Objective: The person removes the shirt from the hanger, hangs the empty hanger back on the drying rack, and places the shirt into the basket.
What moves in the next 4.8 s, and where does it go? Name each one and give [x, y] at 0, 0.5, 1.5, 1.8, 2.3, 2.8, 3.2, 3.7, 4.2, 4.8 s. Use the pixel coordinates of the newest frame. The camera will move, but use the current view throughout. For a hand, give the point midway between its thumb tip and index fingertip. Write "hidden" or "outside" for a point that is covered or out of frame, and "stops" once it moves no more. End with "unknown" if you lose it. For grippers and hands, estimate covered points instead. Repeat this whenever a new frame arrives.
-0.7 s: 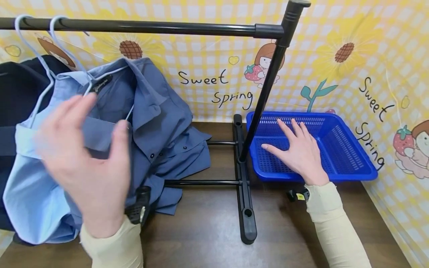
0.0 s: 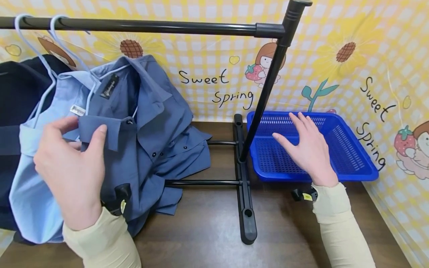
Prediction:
dark gray-blue shirt: [139, 149] [141, 148] [152, 149] [159, 161] [168, 165] [170, 168] [172, 167] [184, 165] [199, 166] [216, 172]
light blue hanger: [96, 82] [100, 82] [134, 94] [164, 118] [189, 128] [199, 133] [200, 133] [206, 130] [218, 129] [250, 139]
left hand: [82, 120] [81, 118] [85, 121] [110, 134] [135, 139] [145, 142] [146, 142] [155, 137] [173, 141] [203, 149]
right hand: [275, 124] [283, 116] [279, 115] [257, 127] [246, 138] [246, 143] [247, 143] [249, 142] [255, 142] [255, 144]

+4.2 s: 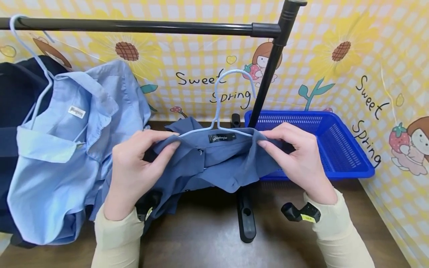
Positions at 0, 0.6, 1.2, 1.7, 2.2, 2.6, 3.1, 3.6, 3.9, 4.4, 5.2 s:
dark gray-blue shirt: [198, 165] [215, 171] [238, 164] [227, 165] [212, 172] [209, 174] [208, 174] [213, 171] [215, 172] [211, 171] [212, 173]
light blue hanger: [216, 129] [248, 139] [298, 120] [283, 122] [247, 136] [242, 142] [257, 136] [258, 136] [251, 137] [258, 137] [252, 127]
blue plastic basket: [309, 145] [309, 145] [321, 143] [322, 145] [317, 147] stops
left hand: [171, 141] [202, 148] [193, 140] [170, 134] [148, 137] [146, 138] [143, 136] [149, 130] [161, 135] [149, 132] [137, 128]
right hand: [252, 141] [253, 143] [305, 125] [292, 130] [254, 144] [245, 149] [254, 138] [253, 139] [247, 141] [255, 139] [248, 134]

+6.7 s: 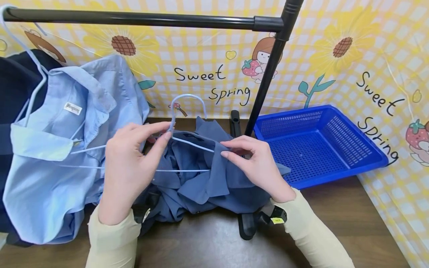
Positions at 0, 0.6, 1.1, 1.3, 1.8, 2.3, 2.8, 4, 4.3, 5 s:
light blue hanger: [168, 139] [125, 134] [101, 118] [98, 110] [80, 81] [67, 65] [78, 74] [85, 80] stops
left hand: [164, 129] [119, 119] [90, 100] [86, 94] [64, 67] [49, 42] [61, 59] [176, 123] [188, 151] [182, 187]
right hand: [215, 150] [226, 156] [213, 182] [215, 148] [233, 38] [230, 21] [230, 23] [226, 105] [219, 141] [216, 182]

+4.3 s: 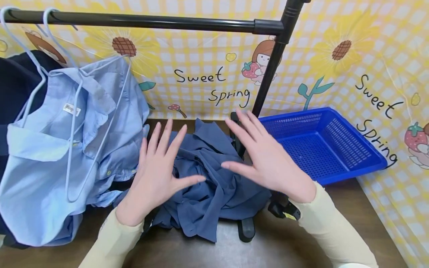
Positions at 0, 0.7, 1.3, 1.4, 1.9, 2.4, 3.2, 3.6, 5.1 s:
dark gray-blue shirt: [202, 185] [200, 183] [193, 158] [193, 162] [189, 164] [191, 164] [192, 157] [191, 173] [272, 104]
left hand: [187, 152] [181, 188] [163, 143] [165, 143] [179, 162] [185, 165] [172, 148] [173, 177] [231, 118]
right hand: [219, 142] [215, 183] [217, 135] [211, 135] [192, 153] [193, 156] [196, 146] [192, 164] unknown

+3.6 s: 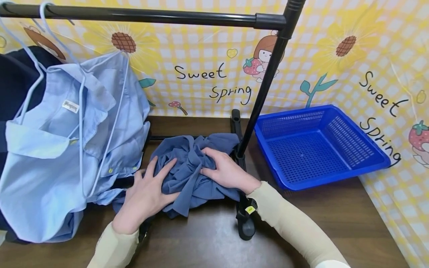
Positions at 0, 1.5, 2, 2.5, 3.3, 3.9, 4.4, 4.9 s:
dark gray-blue shirt: [191, 171] [274, 103] [353, 65] [352, 96] [303, 142] [301, 143] [300, 139] [296, 139]
blue plastic basket: [319, 146] [319, 146] [319, 146] [319, 146] [319, 146] [319, 146] [312, 147] [309, 146]
left hand: [174, 174] [231, 116] [344, 90] [302, 134] [255, 162] [248, 178] [267, 143] [273, 180]

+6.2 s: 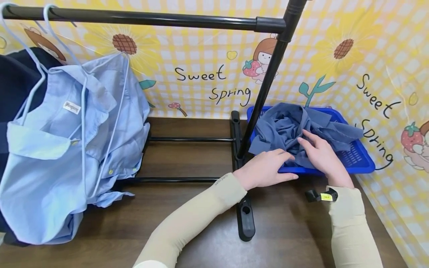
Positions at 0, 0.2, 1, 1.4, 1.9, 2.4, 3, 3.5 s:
left hand: [287, 168] [281, 159] [283, 158] [260, 147] [225, 128] [188, 115] [117, 93] unknown
right hand: [293, 133] [292, 138] [293, 134] [296, 114] [289, 98] [276, 70] [229, 21] [220, 30]

